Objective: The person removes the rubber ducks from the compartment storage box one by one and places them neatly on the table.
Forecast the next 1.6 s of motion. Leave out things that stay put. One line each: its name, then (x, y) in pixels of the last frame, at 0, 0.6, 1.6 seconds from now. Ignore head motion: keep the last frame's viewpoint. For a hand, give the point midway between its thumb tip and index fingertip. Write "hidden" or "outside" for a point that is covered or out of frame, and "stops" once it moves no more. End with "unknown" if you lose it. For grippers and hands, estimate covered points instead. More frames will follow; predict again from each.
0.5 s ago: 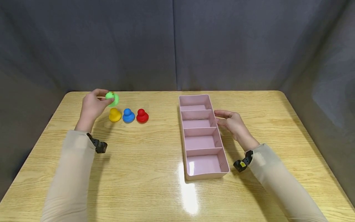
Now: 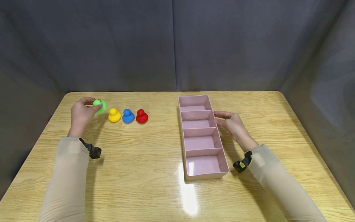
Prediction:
green rubber duck: (100, 106) (98, 114) (101, 115)
left hand: (104, 103) (102, 110) (105, 110)

